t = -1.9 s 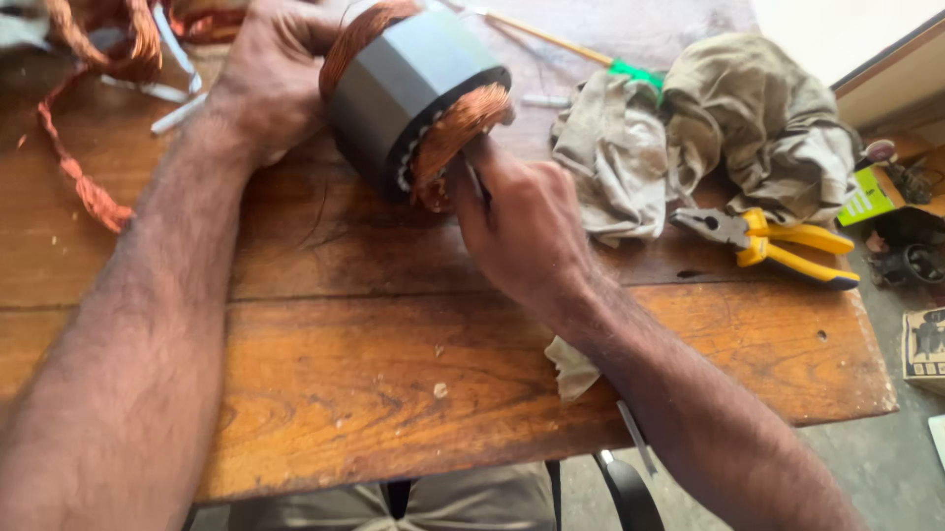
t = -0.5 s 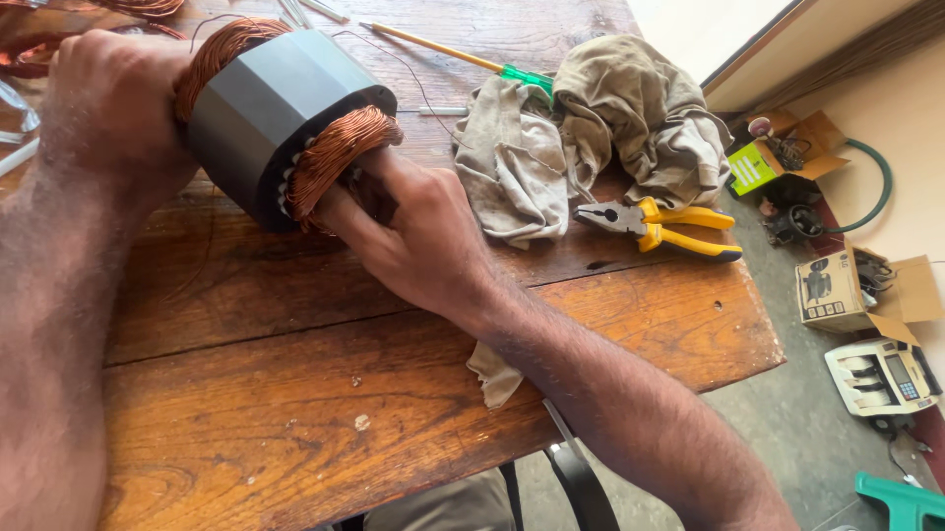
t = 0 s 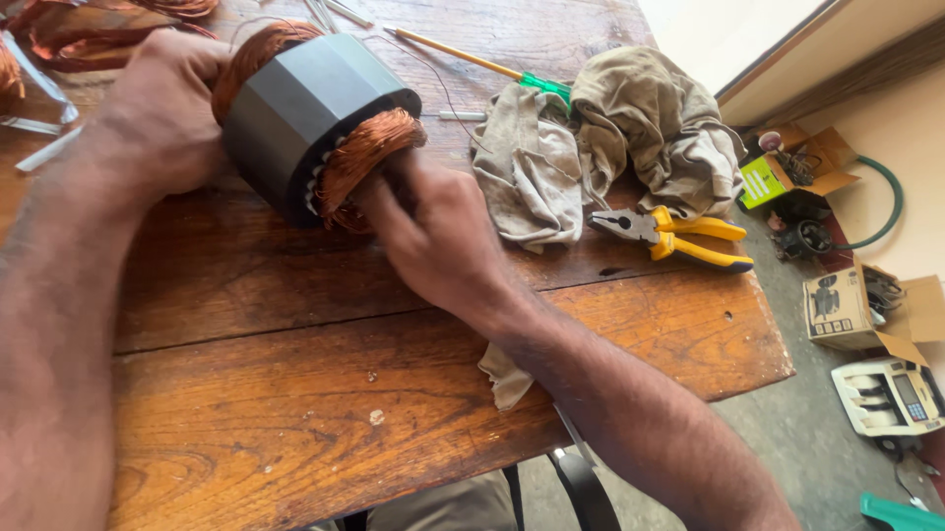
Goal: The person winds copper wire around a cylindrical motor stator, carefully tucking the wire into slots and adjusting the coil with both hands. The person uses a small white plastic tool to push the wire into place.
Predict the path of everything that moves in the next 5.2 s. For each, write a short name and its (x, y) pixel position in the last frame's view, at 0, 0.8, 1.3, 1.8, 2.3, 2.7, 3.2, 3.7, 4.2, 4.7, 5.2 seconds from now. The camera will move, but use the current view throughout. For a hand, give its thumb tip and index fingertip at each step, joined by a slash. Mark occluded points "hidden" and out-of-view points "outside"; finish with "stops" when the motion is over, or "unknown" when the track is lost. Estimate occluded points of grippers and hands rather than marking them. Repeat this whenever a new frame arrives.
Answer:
left hand: (282, 109)/(281, 114) (286, 94)/(286, 79) (287, 105)/(291, 72) (292, 104)/(289, 94) (285, 112)/(299, 78) (270, 111)/(277, 101) (267, 99)/(275, 94) (249, 88)/(293, 79) (214, 56)/(274, 71) (188, 22)/(285, 65) (187, 39)/(266, 51)
right hand: (374, 178)/(364, 187) (375, 166)/(362, 200) (380, 178)/(367, 163) (380, 184)/(359, 167) (380, 165)/(372, 195) (376, 178)/(359, 182) (375, 167)/(350, 171) (369, 178)/(344, 186) (361, 186)/(348, 181) (458, 150)/(438, 160) (430, 216)/(398, 174)

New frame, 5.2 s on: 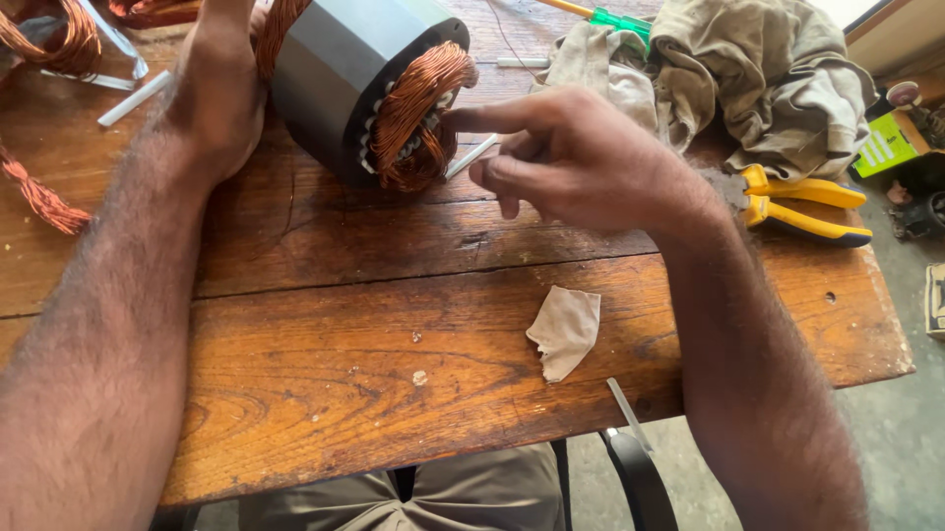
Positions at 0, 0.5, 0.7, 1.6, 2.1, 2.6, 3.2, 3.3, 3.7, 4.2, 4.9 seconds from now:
gray motor stator with copper windings: (369, 80) (363, 74) (361, 75) (368, 74) (374, 90) stops
left hand: outside outside/(331, 32) outside/(328, 40) outside outside/(305, 0) outside/(285, 13) outside/(282, 9) outside/(283, 8) outside stops
right hand: (477, 165)/(444, 119) (467, 183)/(428, 117) (470, 180)/(427, 110) (471, 146)/(446, 126) (478, 138)/(456, 132) (478, 140)/(460, 135) (469, 132)/(451, 125) (466, 136)/(448, 128) (467, 141)/(426, 107) (462, 141)/(417, 93) (452, 128)/(444, 129)

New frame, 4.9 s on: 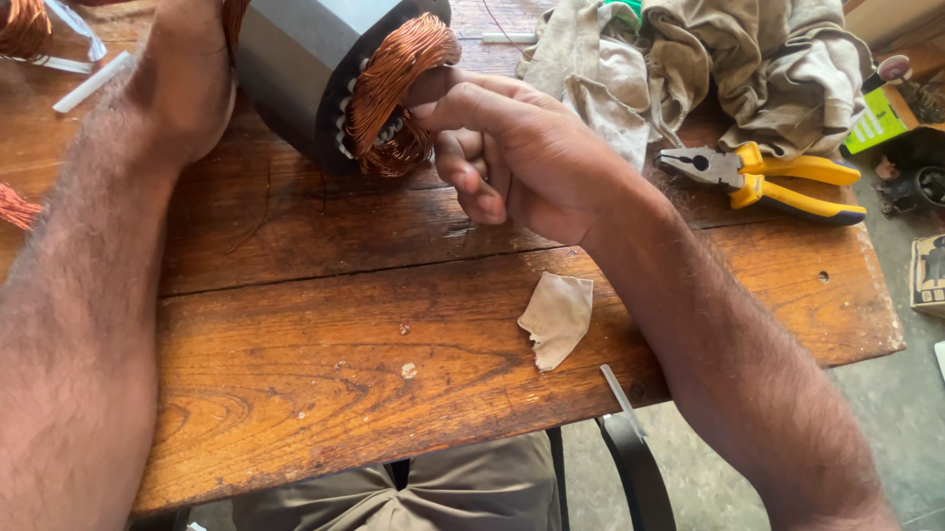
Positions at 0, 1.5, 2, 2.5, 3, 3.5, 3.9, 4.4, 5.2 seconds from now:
gray motor stator with copper windings: (341, 74) (326, 35) (336, 43) (329, 53) (332, 49) (333, 41) (333, 45) (323, 37) (327, 31)
left hand: outside outside outside outside (310, 31)/(321, 33) (319, 29)/(335, 28) (302, 29)/(308, 57) outside/(301, 14) (308, 14)/(324, 14)
right hand: (431, 108)/(424, 109) (403, 106)/(390, 121) (388, 99)/(373, 129) (395, 88)/(390, 114) (404, 82)/(425, 109) (396, 88)/(374, 68) (405, 86)/(393, 98) (406, 87)/(398, 91) (415, 88)/(443, 149)

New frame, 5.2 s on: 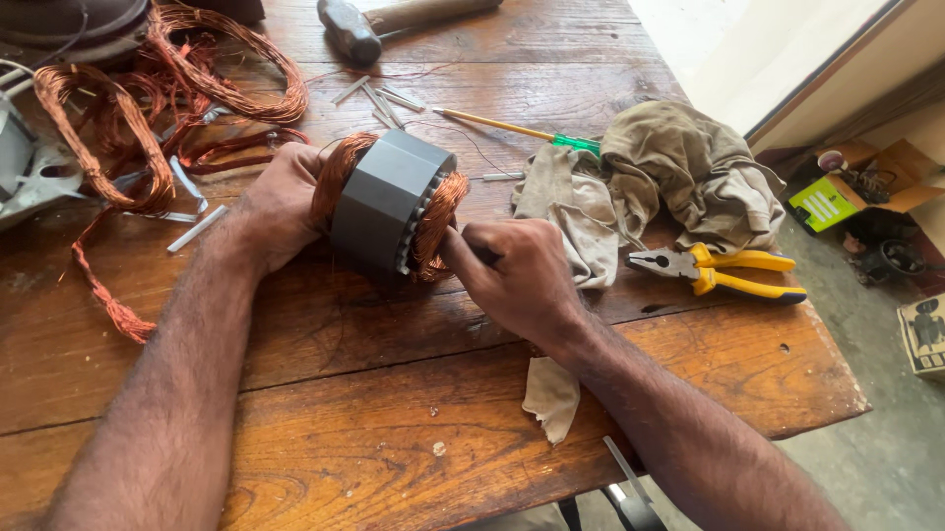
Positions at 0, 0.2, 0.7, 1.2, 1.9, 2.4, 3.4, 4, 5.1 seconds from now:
left hand: (380, 196)/(386, 192) (358, 176)/(374, 198) (364, 186)/(379, 202) (348, 168)/(363, 162) (330, 104)/(352, 146) (322, 105)/(336, 160) (309, 100)/(328, 145) (319, 143)/(343, 102) (327, 151)/(363, 140)
right hand: (447, 235)/(466, 271) (443, 230)/(432, 233) (443, 228)/(414, 224) (467, 223)/(457, 238) (447, 231)/(453, 258) (442, 231)/(448, 257) (484, 214)/(468, 215) (487, 241)/(461, 226) (475, 242)/(459, 234)

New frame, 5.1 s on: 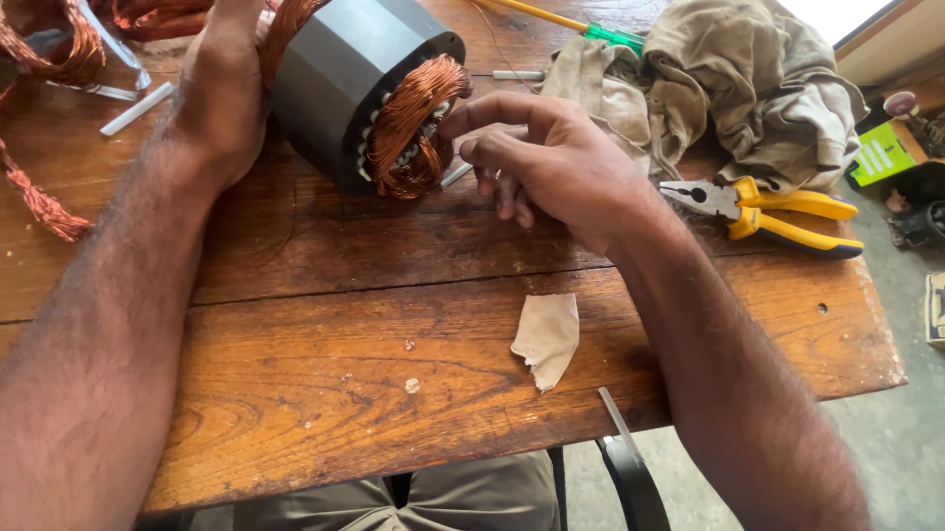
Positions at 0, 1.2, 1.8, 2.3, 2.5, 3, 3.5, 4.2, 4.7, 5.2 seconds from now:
gray motor stator with copper windings: (368, 90) (371, 112) (370, 105) stops
left hand: outside outside/(274, 5) outside/(274, 6) outside/(284, 2) outside/(287, 3) outside/(290, 8) outside/(282, 14) outside/(288, 22) outside/(291, 21) outside/(299, 28)
right hand: (467, 141)/(448, 130) (481, 150)/(461, 125) (475, 149)/(459, 132) (466, 149)/(450, 129) (461, 161)/(441, 128) (453, 162)/(441, 136) (452, 158)/(425, 121) (447, 193)/(420, 109) (440, 195)/(421, 111) (424, 210)/(401, 139)

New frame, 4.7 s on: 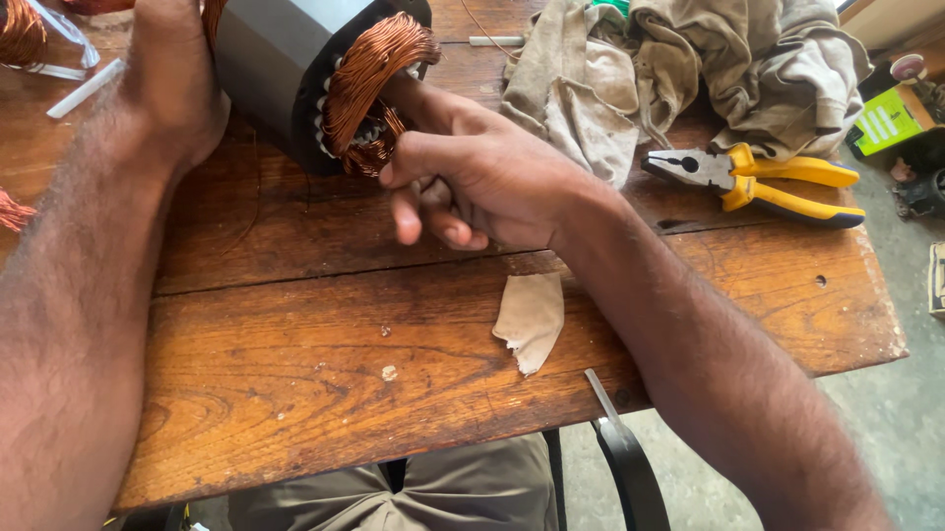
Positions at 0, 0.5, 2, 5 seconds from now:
gray motor stator with copper windings: (322, 71) (324, 70) (320, 55) (287, 57)
left hand: outside outside outside/(257, 4) unknown
right hand: (399, 168)/(380, 78) (382, 185)/(360, 109) (393, 155)/(386, 130) (312, 172)/(329, 160)

